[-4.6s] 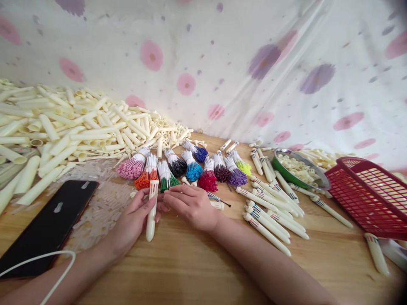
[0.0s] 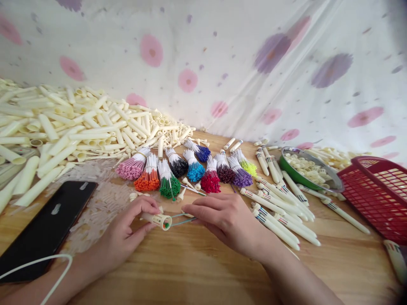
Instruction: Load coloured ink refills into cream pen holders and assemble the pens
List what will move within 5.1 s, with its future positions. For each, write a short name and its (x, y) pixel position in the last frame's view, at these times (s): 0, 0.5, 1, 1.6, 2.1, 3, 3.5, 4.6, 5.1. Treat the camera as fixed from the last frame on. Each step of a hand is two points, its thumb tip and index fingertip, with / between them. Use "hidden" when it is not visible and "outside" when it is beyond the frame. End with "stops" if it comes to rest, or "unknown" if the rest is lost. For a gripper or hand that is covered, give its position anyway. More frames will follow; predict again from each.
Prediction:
cream slotted pen barrel: (156, 219) (157, 221) (158, 221) (159, 223) (163, 225) (163, 223) (164, 233) (163, 231) (150, 204)
teal tweezers: (186, 219) (185, 221) (185, 222) (185, 223) (187, 223) (190, 219) (186, 233) (186, 230) (190, 225)
left hand: (151, 220)/(156, 215) (151, 222)/(158, 217) (153, 223)/(159, 215) (153, 225)/(161, 217) (158, 229)/(172, 215) (160, 229)/(172, 214) (158, 238)/(172, 226) (160, 236)/(171, 226) (154, 210)/(155, 197)
right hand: (196, 215)/(183, 210) (198, 221)/(187, 216) (197, 221)/(189, 217) (196, 223)/(188, 219) (198, 223)/(191, 218) (204, 222)/(195, 214) (203, 233)/(190, 223) (202, 232)/(190, 222) (193, 228)/(196, 222)

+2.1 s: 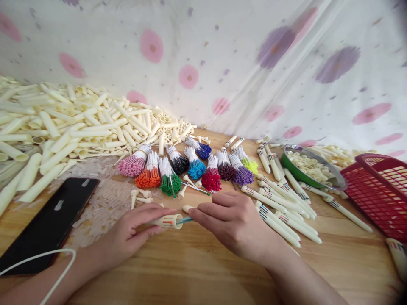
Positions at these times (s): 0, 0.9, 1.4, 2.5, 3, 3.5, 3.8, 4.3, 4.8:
cream slotted pen barrel: (164, 221) (164, 220) (165, 230) (164, 227) (151, 200) (165, 212) (164, 210) (169, 207) (172, 217)
teal tweezers: (188, 219) (191, 216) (187, 229) (187, 226) (191, 222) (197, 213) stops
black ink refill: hidden hidden hidden hidden hidden hidden hidden (200, 181) (222, 205)
left hand: (160, 225)/(173, 211) (161, 226)/(172, 211) (159, 234)/(173, 223) (161, 232)/(172, 222) (155, 206)/(156, 194) (173, 211)/(177, 195) (168, 208)/(173, 198) (168, 213)/(174, 200) (168, 221)/(177, 210)
right hand: (199, 219)/(191, 214) (205, 219)/(196, 211) (204, 229)/(191, 219) (203, 228)/(191, 219) (194, 224)/(197, 218) (181, 170)/(185, 166) (177, 162)/(180, 160) (211, 181)/(216, 195) (239, 203)/(251, 210)

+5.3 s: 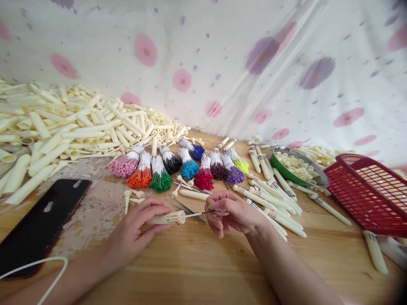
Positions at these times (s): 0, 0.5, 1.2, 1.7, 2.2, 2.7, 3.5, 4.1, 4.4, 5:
cream slotted pen barrel: (165, 219) (167, 219) (164, 218) (164, 218) (164, 216) (164, 221) (163, 218) (164, 223) (162, 220) (166, 196)
black ink refill: (203, 213) (201, 215) (181, 216) (181, 216) (176, 214) (176, 220) (175, 216) (173, 224) (173, 221) hidden
left hand: (164, 222)/(172, 212) (163, 221)/(172, 213) (163, 222)/(170, 211) (164, 221)/(172, 211) (157, 217)/(171, 208) (159, 220)/(171, 213) (160, 219)/(171, 211) (163, 226)/(172, 215) (162, 222)/(169, 212) (168, 200)/(168, 193)
right hand: (212, 211)/(221, 215) (211, 213)/(219, 222) (196, 211)/(191, 209) (189, 217)/(179, 217) (181, 216)/(177, 218) (181, 225)/(180, 227) (182, 216)/(177, 217) (182, 228)/(177, 226) (180, 224)/(176, 223) (183, 168)/(191, 165)

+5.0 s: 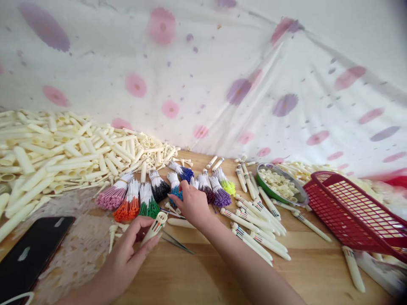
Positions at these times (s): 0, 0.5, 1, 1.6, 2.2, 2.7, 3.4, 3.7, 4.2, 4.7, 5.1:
cream slotted pen barrel: (153, 230) (162, 221) (163, 228) (165, 236) (172, 242) (172, 243) (173, 245) (174, 246) (175, 246) (174, 243) (173, 241)
light blue ink refill: hidden hidden hidden (196, 208) (197, 239) (196, 240) (201, 244) (201, 243) (197, 249) (194, 243) (195, 241)
left hand: (155, 235)/(156, 226) (167, 224)/(166, 219) (167, 231)/(166, 227) (166, 240)/(170, 230) (165, 244)/(175, 237) (165, 244)/(174, 237) (166, 246)/(176, 238) (166, 247)/(176, 239) (168, 247)/(178, 240) (170, 244)/(177, 238) (166, 242)/(174, 235)
right hand: (172, 196)/(180, 192) (182, 190)/(183, 196) (174, 190)/(179, 191) (205, 213)/(211, 225) (212, 239)/(222, 243) (209, 239)/(219, 242) (214, 242)/(224, 250) (214, 239)/(223, 248) (203, 246)/(211, 252) (204, 231)/(197, 240) (202, 242)/(189, 242)

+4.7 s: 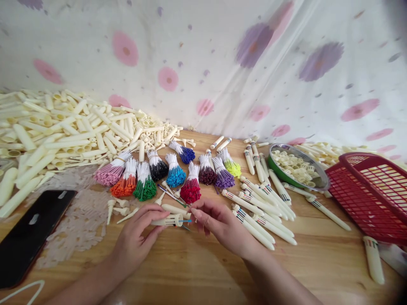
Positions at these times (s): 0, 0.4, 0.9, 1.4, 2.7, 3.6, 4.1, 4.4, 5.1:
cream slotted pen barrel: (167, 220) (165, 218) (165, 219) (165, 219) (167, 221) (161, 216) (158, 218) (159, 215) (169, 226)
light blue ink refill: (187, 221) (186, 220) (183, 221) (182, 220) (175, 225) (168, 216) (168, 216) (166, 216) hidden
red ink refill: hidden hidden hidden hidden hidden hidden hidden (195, 199) (196, 230)
right hand: (194, 211)/(189, 219) (192, 221)/(180, 220) (188, 222)/(177, 222) (187, 223)/(176, 226) (184, 236)/(176, 232) (193, 184)/(196, 187) (196, 186)/(196, 194) (203, 210)/(210, 221) (209, 236)/(223, 242)

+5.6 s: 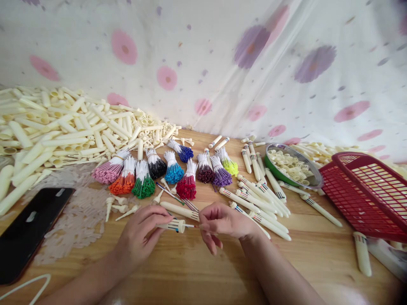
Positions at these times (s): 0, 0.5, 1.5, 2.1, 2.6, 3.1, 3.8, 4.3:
cream slotted pen barrel: (169, 225) (165, 219) (162, 215) (163, 219) (165, 223) (166, 223) (158, 214) (156, 214)
red ink refill: (192, 225) (185, 218) (179, 217) (178, 219) (180, 223) hidden hidden hidden
left hand: (161, 221)/(171, 220) (159, 217)/(167, 215) (152, 214)/(163, 212) (156, 217)/(167, 217) (161, 221)/(168, 221) (158, 223)/(171, 223) (157, 215)/(162, 211) (156, 216)/(160, 210)
right hand: (199, 226)/(211, 235) (189, 219)/(189, 221) (183, 218)/(175, 221) (178, 220)/(170, 229) (184, 225)/(175, 225) (184, 226)/(178, 236) (193, 172)/(194, 177) (181, 155)/(183, 154)

